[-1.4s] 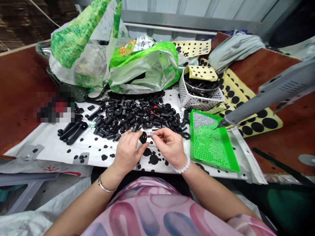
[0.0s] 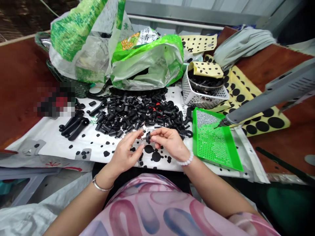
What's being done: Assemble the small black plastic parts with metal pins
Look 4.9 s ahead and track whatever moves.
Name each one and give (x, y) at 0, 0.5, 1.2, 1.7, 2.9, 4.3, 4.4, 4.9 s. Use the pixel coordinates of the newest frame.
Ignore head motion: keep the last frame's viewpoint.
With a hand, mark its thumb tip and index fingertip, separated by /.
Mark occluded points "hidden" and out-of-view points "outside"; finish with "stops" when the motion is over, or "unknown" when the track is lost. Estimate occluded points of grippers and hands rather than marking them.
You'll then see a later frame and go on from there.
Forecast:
round black plastic cap: (148, 138) (147, 145) (147, 148) (142, 144) (152, 139) (145, 148) (145, 149) (142, 153)
black plastic stem: hidden hidden hidden hidden (109, 127) (139, 148) (139, 148) (137, 155)
left hand: (143, 145)/(144, 131) (144, 146)/(147, 143) (142, 148)/(145, 148) (141, 146)/(144, 147) (116, 130)/(112, 124) (140, 151)/(140, 146) (140, 151)/(140, 147) (137, 152)/(139, 152)
right hand: (152, 137)/(151, 135) (148, 155)/(144, 137) (145, 157)/(145, 143) (147, 151)/(146, 137) (156, 140)/(154, 139) (148, 155)/(142, 140) (148, 158)/(142, 143) (146, 159)/(135, 146)

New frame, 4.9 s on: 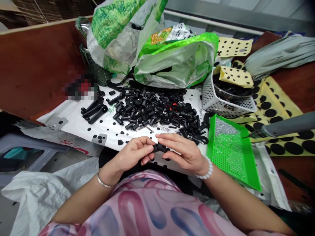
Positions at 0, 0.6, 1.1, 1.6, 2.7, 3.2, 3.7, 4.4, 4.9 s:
round black plastic cap: (161, 147) (164, 144) (161, 142) (162, 146) (164, 146) (162, 148) (166, 151) (165, 145) (168, 149)
left hand: (156, 146)/(155, 147) (158, 144)/(156, 143) (154, 139)/(155, 146) (157, 146)/(156, 149) (157, 142)/(157, 148) (155, 144)/(157, 151) (159, 152)/(159, 151) (159, 146)/(160, 142) (162, 154)/(161, 149)
right hand: (164, 154)/(157, 140) (166, 152)/(161, 137) (167, 144)/(163, 139) (167, 145)/(164, 144) (168, 155)/(163, 140) (169, 150)/(162, 145) (172, 153)/(167, 151) (171, 146)/(168, 144) (174, 146)/(171, 145)

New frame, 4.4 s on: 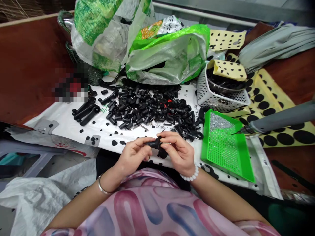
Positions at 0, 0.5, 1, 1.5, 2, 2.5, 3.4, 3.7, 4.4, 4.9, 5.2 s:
round black plastic cap: (159, 143) (162, 147) (163, 149) (165, 153) (161, 148) (159, 154) (148, 140) (156, 149) (153, 146) stops
black plastic stem: (152, 144) (154, 147) (156, 151) (156, 154) (154, 149) (153, 152) (157, 144) hidden hidden hidden hidden
left hand: (152, 145)/(154, 141) (156, 152)/(155, 147) (154, 150)/(157, 152) (158, 159)/(161, 156) (152, 153)/(158, 145) (153, 154)/(158, 156) (147, 145)/(151, 145) (152, 151)/(155, 151) (150, 151)/(153, 157) (151, 153)/(155, 156) (149, 149)/(155, 146)
right hand: (164, 144)/(161, 142) (167, 144)/(165, 143) (170, 154)/(162, 144) (167, 164)/(161, 146) (159, 157)/(157, 144) (161, 163)/(153, 146) (156, 158)/(154, 126) (159, 158)/(150, 144) (161, 160)/(150, 135) (152, 159)/(153, 143) (150, 154)/(154, 140)

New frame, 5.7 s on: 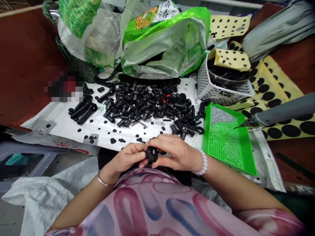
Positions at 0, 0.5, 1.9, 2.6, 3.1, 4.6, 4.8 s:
round black plastic cap: (152, 154) (149, 148) (153, 144) (151, 142) (153, 142) (153, 144) (151, 145)
left hand: (146, 154)/(150, 160) (143, 150)/(149, 157) (144, 151)/(150, 143) (144, 149)/(149, 141) (148, 145)/(153, 139) (148, 150)/(158, 136) (151, 153)/(157, 136)
right hand: (153, 169)/(147, 148) (154, 158)/(147, 141) (155, 153)/(147, 137) (150, 150)/(147, 136) (154, 151)/(145, 136) (153, 151)/(149, 145) (154, 152)/(153, 145)

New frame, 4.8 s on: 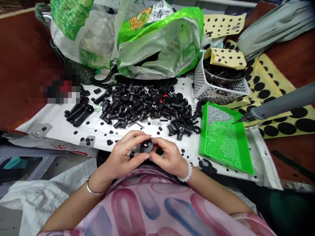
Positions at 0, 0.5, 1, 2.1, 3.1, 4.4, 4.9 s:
round black plastic cap: (146, 146) (148, 146) (146, 139) (145, 137) (140, 133) (137, 136) (152, 101)
black plastic stem: hidden hidden (152, 141) (152, 139) (146, 133) (143, 138) (157, 106)
left hand: (146, 154)/(151, 137) (145, 147)/(150, 138) (144, 138)/(147, 131) (145, 139)/(146, 131) (136, 136)/(140, 127) (135, 140)/(138, 129) (139, 142)/(136, 125)
right hand: (150, 152)/(148, 146) (151, 150)/(149, 145) (154, 137)/(149, 138) (152, 143)/(148, 137) (144, 135)/(143, 135) (140, 138)/(144, 146) (150, 109)/(154, 115)

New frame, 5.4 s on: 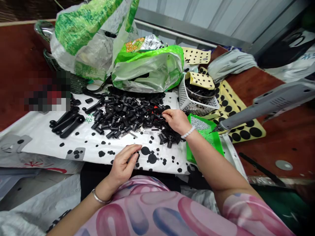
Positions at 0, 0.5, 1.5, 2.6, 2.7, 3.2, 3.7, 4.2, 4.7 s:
round black plastic cap: hidden hidden hidden (114, 150) (118, 150) (125, 151) (135, 149) (138, 148) (143, 153)
small metal pin: (133, 135) (133, 135) hidden (128, 139) (126, 143) (132, 150) (141, 149) (143, 150) (147, 153)
left hand: (136, 156)/(141, 147) (137, 157)/(144, 150) (125, 141)/(131, 135) (108, 147)/(118, 142) (111, 148)/(121, 142) (121, 149)/(127, 143) (132, 150)/(135, 142) (140, 155)/(139, 142) (144, 159)/(143, 147)
right hand: (164, 115)/(161, 115) (162, 106)/(160, 106) (142, 114)/(139, 106) (131, 137)/(128, 134) (131, 141)/(128, 139) (136, 156)/(129, 154) (147, 154)/(142, 152) (152, 155)/(144, 154) (150, 156)/(147, 153)

